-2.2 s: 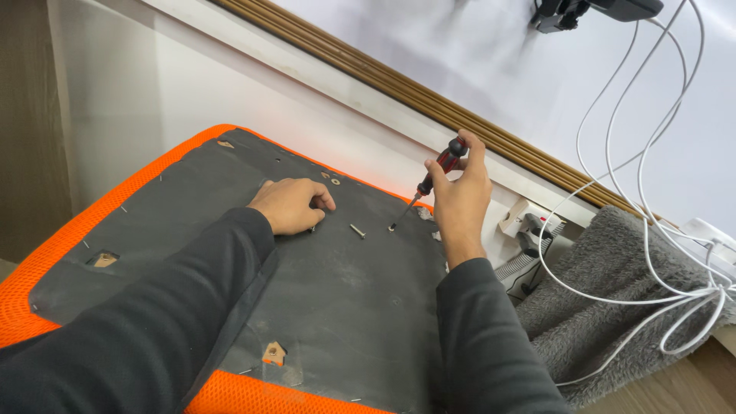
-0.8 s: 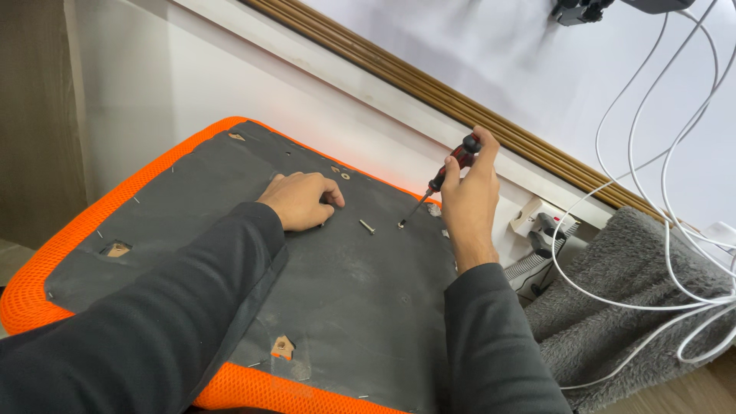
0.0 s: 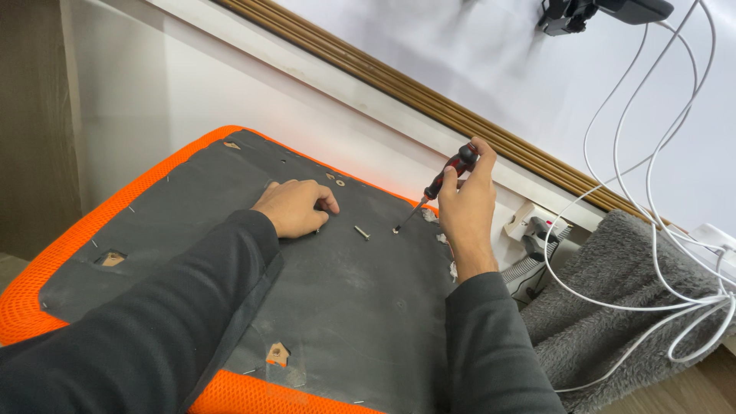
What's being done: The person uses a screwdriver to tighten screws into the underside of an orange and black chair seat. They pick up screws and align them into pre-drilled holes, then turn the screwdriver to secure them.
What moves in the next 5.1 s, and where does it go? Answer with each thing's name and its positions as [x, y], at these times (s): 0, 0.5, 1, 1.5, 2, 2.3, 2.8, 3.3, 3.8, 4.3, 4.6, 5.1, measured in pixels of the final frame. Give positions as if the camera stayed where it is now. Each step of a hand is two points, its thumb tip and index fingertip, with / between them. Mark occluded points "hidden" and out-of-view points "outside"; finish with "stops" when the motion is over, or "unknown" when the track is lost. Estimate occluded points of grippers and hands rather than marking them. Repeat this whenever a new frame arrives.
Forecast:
left hand: [320, 218]/[332, 212] [321, 219]/[332, 212] [324, 216]/[333, 210] [326, 218]/[337, 210] [321, 211]/[334, 213] [322, 210]/[335, 213] [321, 211]/[335, 214] [323, 214]/[335, 216] [328, 215]/[338, 216] [333, 215]/[342, 218] [345, 220]/[347, 217] [337, 226]/[347, 224]
right hand: [449, 167]/[477, 137] [450, 171]/[482, 141] [448, 166]/[480, 136] [449, 165]/[478, 142] [452, 170]/[478, 147] [432, 174]/[461, 138] [439, 164]/[471, 140] [448, 164]/[475, 143] [447, 158]/[474, 137] [438, 155]/[463, 128] stops

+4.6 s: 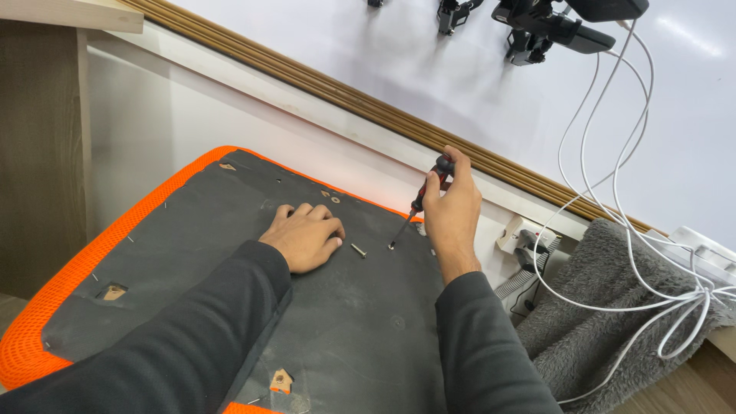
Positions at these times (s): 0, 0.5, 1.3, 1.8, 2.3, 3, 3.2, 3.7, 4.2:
left hand: [338, 241]/[339, 238] [330, 247]/[340, 245] [330, 240]/[338, 237] [333, 241]/[338, 237] [335, 243]/[337, 237] [338, 251]/[340, 236] [326, 250]/[340, 237] [318, 213]/[330, 214] [332, 211]/[330, 214]

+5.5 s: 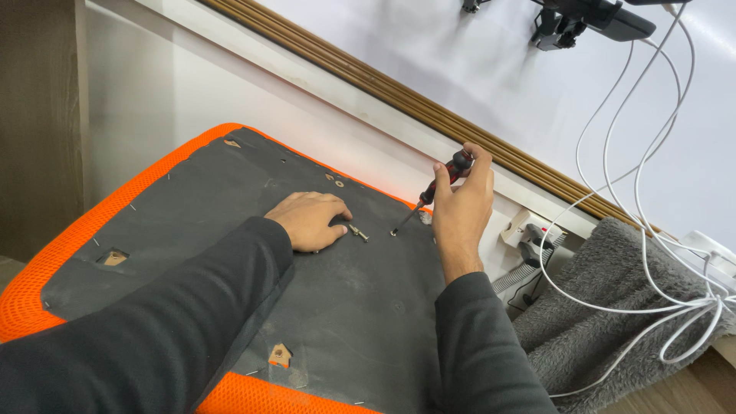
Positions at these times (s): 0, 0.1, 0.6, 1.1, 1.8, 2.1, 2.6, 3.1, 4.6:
long silver screw: [361, 235] [361, 235] [361, 235] [359, 237] [322, 201] hidden hidden hidden [318, 199]
left hand: [343, 230]/[346, 217] [343, 223]/[344, 214] [344, 216]/[336, 206] [372, 246]/[365, 221] [308, 198]/[315, 195] [324, 202]/[308, 196] [306, 192]/[308, 186] [318, 209]/[312, 190] [306, 212]/[315, 190]
right hand: [441, 169]/[467, 149] [444, 165]/[467, 145] [441, 165]/[465, 145] [440, 162]/[455, 141] [443, 170]/[467, 152] [444, 169]/[467, 151] [443, 169]/[467, 148] [429, 167]/[454, 143] [433, 182]/[469, 145]

